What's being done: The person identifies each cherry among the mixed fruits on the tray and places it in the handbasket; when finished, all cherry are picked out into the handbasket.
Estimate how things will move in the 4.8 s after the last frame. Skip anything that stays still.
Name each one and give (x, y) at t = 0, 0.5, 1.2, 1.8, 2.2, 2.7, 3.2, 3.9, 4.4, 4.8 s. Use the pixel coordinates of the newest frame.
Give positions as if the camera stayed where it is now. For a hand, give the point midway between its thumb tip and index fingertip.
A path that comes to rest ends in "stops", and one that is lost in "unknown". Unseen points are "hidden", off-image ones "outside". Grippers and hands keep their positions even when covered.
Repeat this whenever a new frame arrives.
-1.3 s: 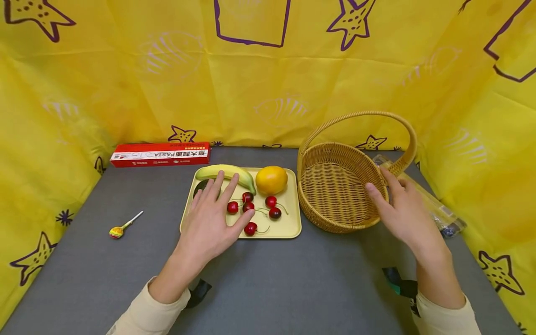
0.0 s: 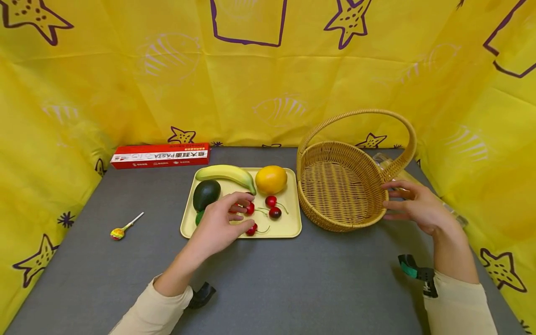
red cherry: (251, 229) (251, 229) (250, 228) (252, 225) (253, 222) (254, 218) (260, 210) (288, 198) (313, 191) (331, 188)
left hand: (251, 213) (252, 222) (251, 230) (251, 229) (252, 226) (253, 221) (259, 212) (289, 201) (313, 195) (331, 191)

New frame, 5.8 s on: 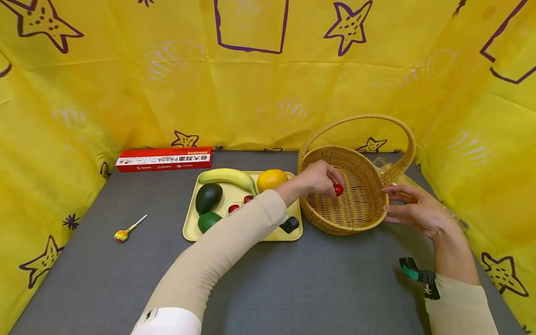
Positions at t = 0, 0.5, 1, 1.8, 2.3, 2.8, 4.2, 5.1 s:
red cherry: (338, 190) (334, 197) (332, 200) (330, 202) stops
left hand: (336, 192) (333, 199) (330, 202) (331, 201) (336, 196) (346, 191) (286, 200) (274, 212)

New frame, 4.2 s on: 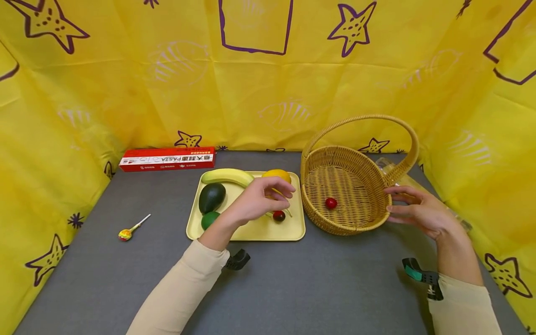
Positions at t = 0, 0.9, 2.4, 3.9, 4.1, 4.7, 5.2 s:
dark red cherry: (279, 216) (279, 216) (280, 217) (282, 216) (282, 214) (286, 208) (296, 202)
left hand: (289, 200) (277, 212) (279, 222) (282, 220) (282, 218) (286, 212) (297, 205)

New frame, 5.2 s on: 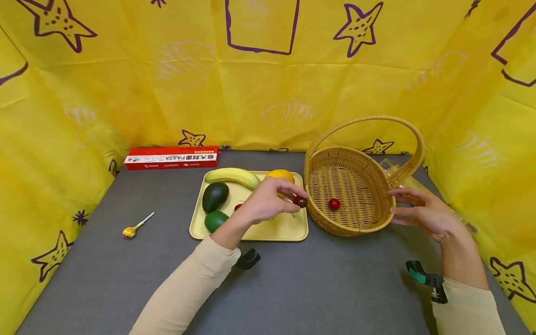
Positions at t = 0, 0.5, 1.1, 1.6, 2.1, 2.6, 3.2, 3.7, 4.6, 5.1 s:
dark red cherry: (300, 202) (318, 196) (332, 193) (342, 194) (348, 194) (351, 197) (351, 209) (350, 214) (341, 220) (341, 220)
left hand: (301, 205) (319, 199) (334, 196) (342, 198) (347, 197) (348, 198) (348, 210) (349, 215) (350, 212) (353, 208)

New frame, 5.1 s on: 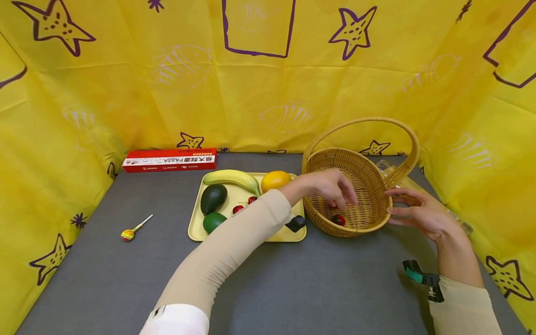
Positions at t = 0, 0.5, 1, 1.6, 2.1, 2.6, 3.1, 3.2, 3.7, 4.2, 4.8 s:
left hand: (350, 209) (350, 207) (342, 205) (312, 205) (292, 203) (279, 204) (277, 207) (277, 207) (276, 210) stops

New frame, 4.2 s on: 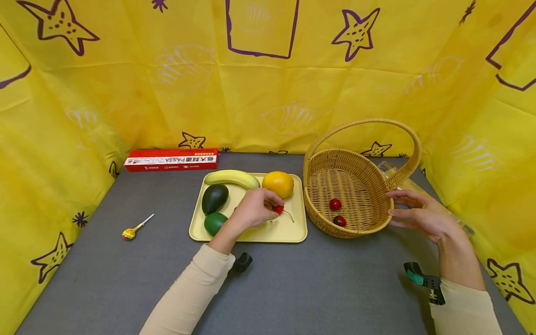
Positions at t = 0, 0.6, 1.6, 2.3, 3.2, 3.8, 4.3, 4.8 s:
bright red cherry: (278, 209) (281, 210) (280, 214) (281, 214) (286, 211) (297, 206) (314, 202) (333, 197)
left hand: (278, 213) (278, 214) (279, 218) (281, 219) (286, 215) (296, 210) (313, 206) (332, 200)

